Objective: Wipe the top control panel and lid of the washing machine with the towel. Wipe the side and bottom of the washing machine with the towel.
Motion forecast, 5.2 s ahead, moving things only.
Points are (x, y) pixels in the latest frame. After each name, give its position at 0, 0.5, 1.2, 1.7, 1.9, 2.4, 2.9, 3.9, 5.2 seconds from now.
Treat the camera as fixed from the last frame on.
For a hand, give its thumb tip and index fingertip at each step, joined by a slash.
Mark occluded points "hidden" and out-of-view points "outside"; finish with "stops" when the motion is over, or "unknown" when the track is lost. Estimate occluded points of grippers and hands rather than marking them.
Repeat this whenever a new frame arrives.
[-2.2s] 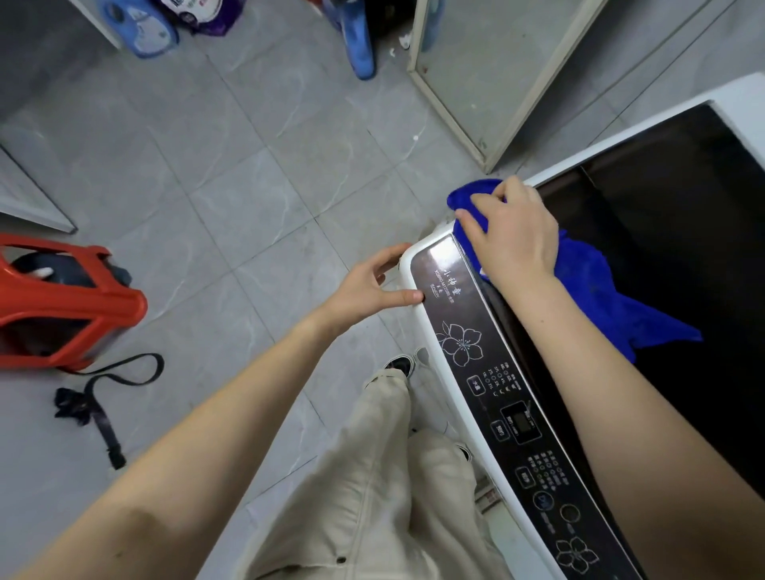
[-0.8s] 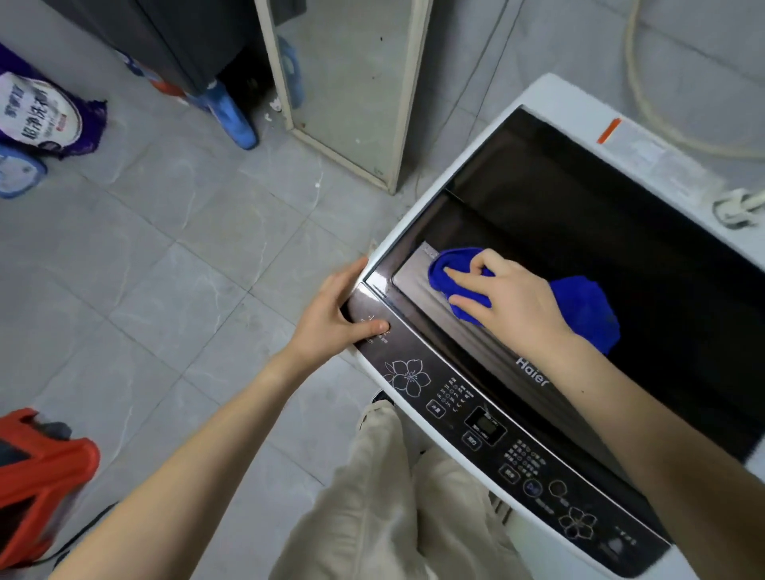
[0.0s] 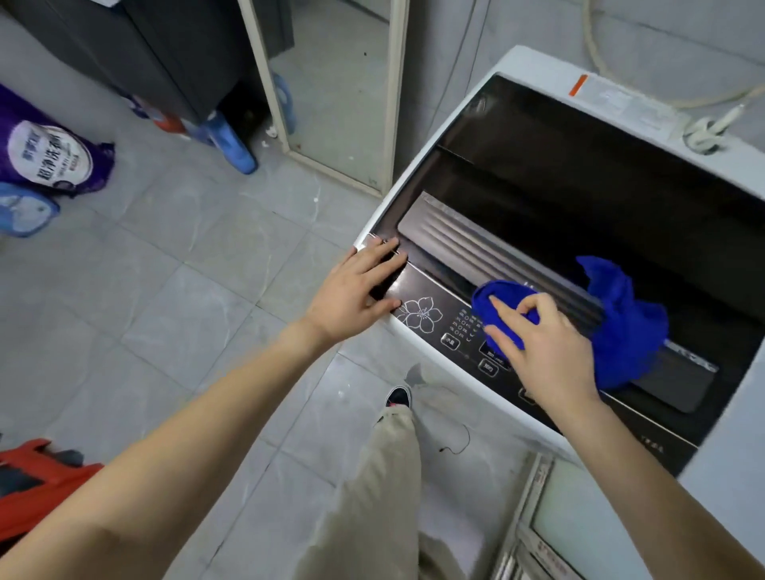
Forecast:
blue towel: (595, 329) (549, 389) (448, 386) (440, 403) (415, 382) (409, 373) (402, 374) (419, 397) (413, 392)
left hand: (400, 297)/(401, 255) (397, 297)/(400, 252) (358, 297)/(376, 269) (366, 304)/(373, 278) (364, 304)/(346, 267) (359, 316)/(338, 278) (358, 309)/(339, 278) (359, 308)/(341, 276) (379, 333)/(374, 301)
right hand: (497, 333)/(499, 305) (429, 350)/(439, 321) (381, 317)/(395, 300) (422, 356)/(439, 349) (384, 327)/(384, 318) (377, 314)/(368, 307) (377, 316)/(373, 307) (411, 353)/(421, 349) (438, 369)/(441, 379)

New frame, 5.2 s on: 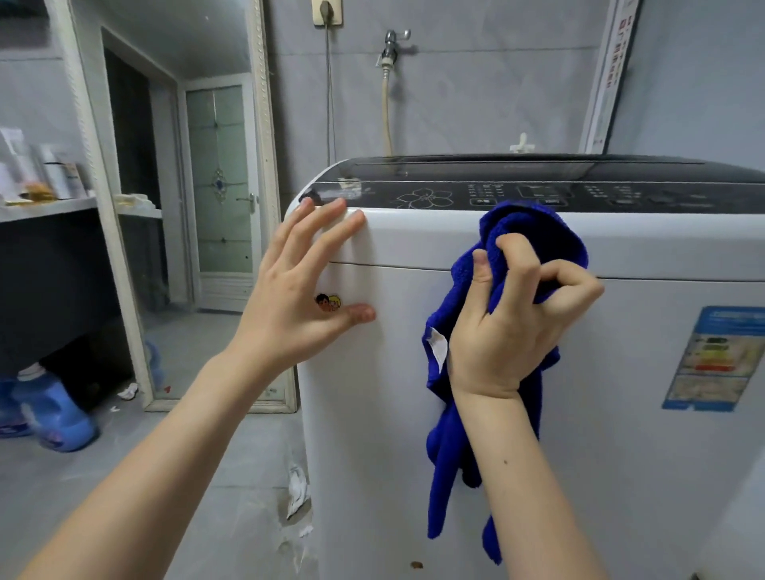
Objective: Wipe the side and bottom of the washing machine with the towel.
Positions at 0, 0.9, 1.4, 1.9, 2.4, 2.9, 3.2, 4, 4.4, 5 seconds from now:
blue towel: (484, 359) (487, 391) (469, 413) (467, 400) (450, 458) (447, 472) (493, 367) (549, 484) (612, 405) (655, 445)
left hand: (373, 305)/(353, 212) (372, 305)/(353, 212) (373, 304)/(352, 211) (374, 305)/(352, 214) (373, 304)/(348, 214) (374, 304)/(348, 214) (374, 302)/(350, 212) (483, 301)/(471, 214) (487, 303)/(474, 216) (521, 315)/(507, 234)
right hand: (494, 250)/(511, 237) (499, 307)/(507, 294) (480, 337)/(475, 296) (469, 269)/(484, 245) (458, 349)/(477, 355) (467, 354)/(472, 364) (528, 214)/(531, 238) (567, 367)/(579, 383) (678, 257)/(672, 283) (743, 324)/(732, 343)

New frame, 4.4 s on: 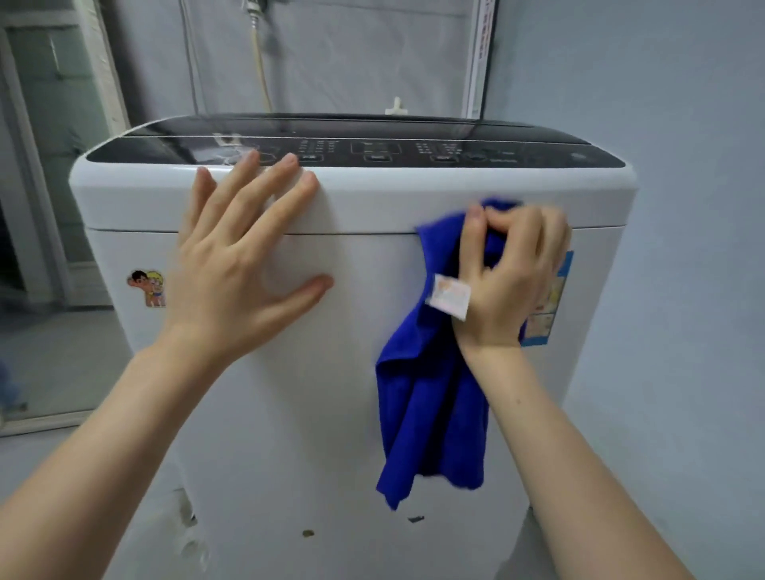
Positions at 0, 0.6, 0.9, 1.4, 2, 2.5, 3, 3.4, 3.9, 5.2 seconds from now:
blue towel: (445, 353) (487, 383) (485, 430) (485, 414) (530, 345) (562, 335) (538, 449) (497, 554) (503, 451) (459, 554)
left hand: (324, 266)/(298, 174) (359, 277)/(336, 193) (404, 287)/(406, 225) (415, 290)/(405, 237) (407, 321)/(399, 254) (411, 325)/(396, 252) (402, 385)/(388, 324) (387, 407)/(366, 361) (358, 455)/(342, 409) (346, 474)/(325, 430)
right hand: (488, 210)/(489, 235) (547, 268)/(543, 286) (540, 334)/(538, 344) (538, 333)/(536, 342) (557, 185)/(556, 208) (595, 186)/(585, 209) (555, 342)/(551, 349) (501, 478)/(506, 483) (525, 349)/(525, 353) (470, 470)/(472, 475)

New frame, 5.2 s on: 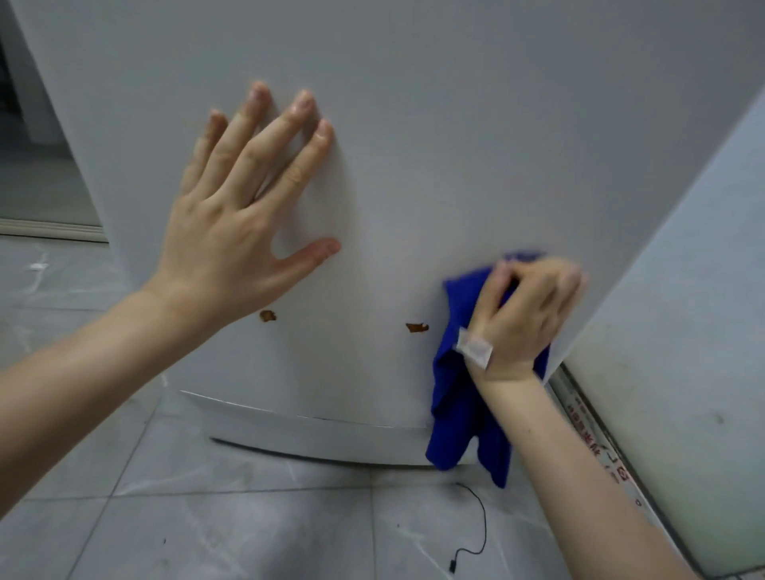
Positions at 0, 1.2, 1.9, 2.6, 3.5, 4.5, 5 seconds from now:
blue towel: (472, 371) (402, 437) (390, 404) (418, 317) (396, 367) (422, 396) (408, 445)
left hand: (330, 223)/(305, 121) (313, 233)/(297, 160) (312, 236)/(299, 162) (311, 235)/(299, 164) (309, 244)/(300, 174) (317, 262)/(309, 192) (315, 261)/(309, 193)
right hand: (516, 262)/(515, 273) (405, 364)/(406, 371) (403, 325)/(408, 329) (480, 191)/(478, 210) (437, 328)/(481, 290) (480, 329)/(488, 331) (440, 393)/(460, 382)

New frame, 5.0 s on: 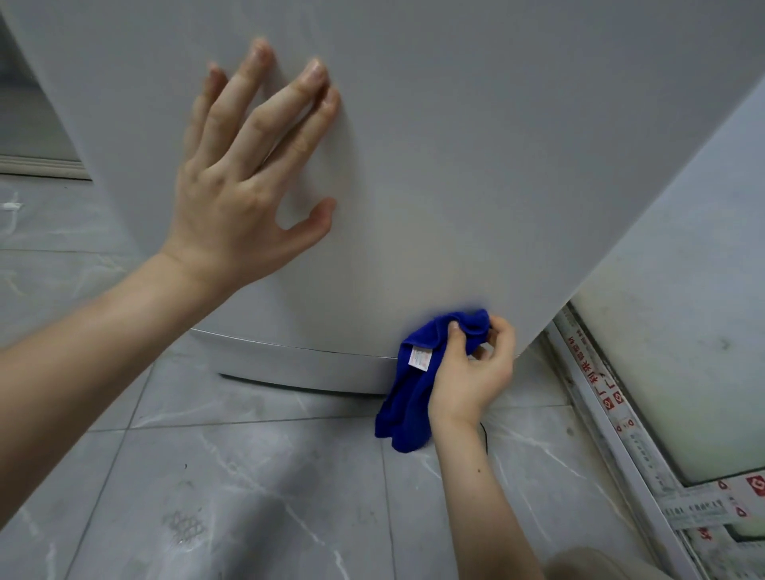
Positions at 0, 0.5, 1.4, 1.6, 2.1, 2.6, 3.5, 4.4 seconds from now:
blue towel: (421, 373) (389, 364) (338, 352) (338, 332) (316, 355) (282, 370) (259, 322) (238, 328)
left hand: (322, 176)/(312, 87) (249, 182)/(236, 101) (229, 188)/(220, 119) (228, 188)/(218, 118) (211, 189)/(178, 113) (203, 191)/(176, 117) (187, 188)/(154, 114) (168, 189)/(119, 114)
right hand: (453, 323)/(476, 310) (417, 304)/(435, 291) (385, 276)/(399, 269) (377, 253)/(405, 237) (350, 294)/(361, 284) (308, 300)/(311, 298) (278, 243)/(285, 244) (273, 252)/(278, 256)

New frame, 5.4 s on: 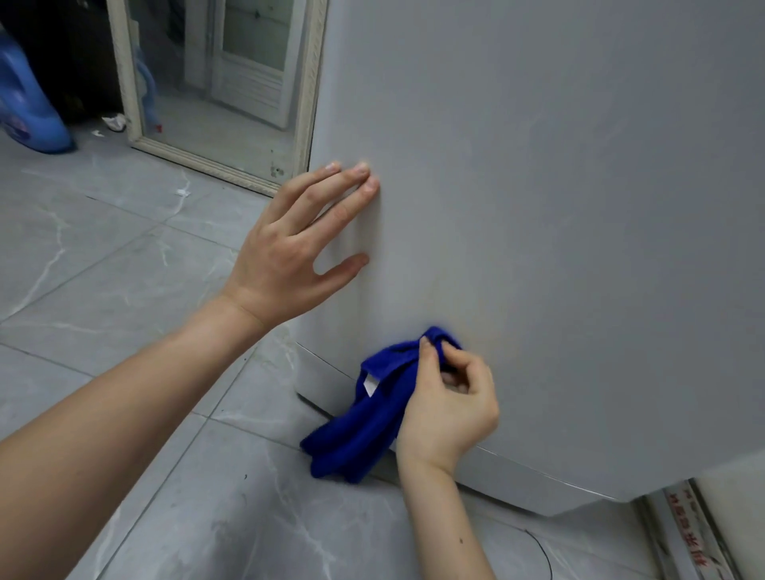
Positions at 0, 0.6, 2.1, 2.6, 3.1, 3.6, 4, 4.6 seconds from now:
blue towel: (380, 404) (366, 372) (316, 343) (278, 351) (332, 403) (278, 363) (284, 373) (299, 401)
left hand: (363, 240)/(360, 175) (339, 269)/(310, 172) (296, 261)/(295, 203) (275, 258)/(303, 222) (310, 242)/(304, 222) stops
right hand: (430, 341)/(439, 350) (412, 286)/(418, 295) (338, 290)/(338, 289) (322, 320)/(322, 315) (348, 335)/(349, 337) (319, 297)/(325, 300) (328, 308)/(339, 312) (348, 364)/(358, 376)

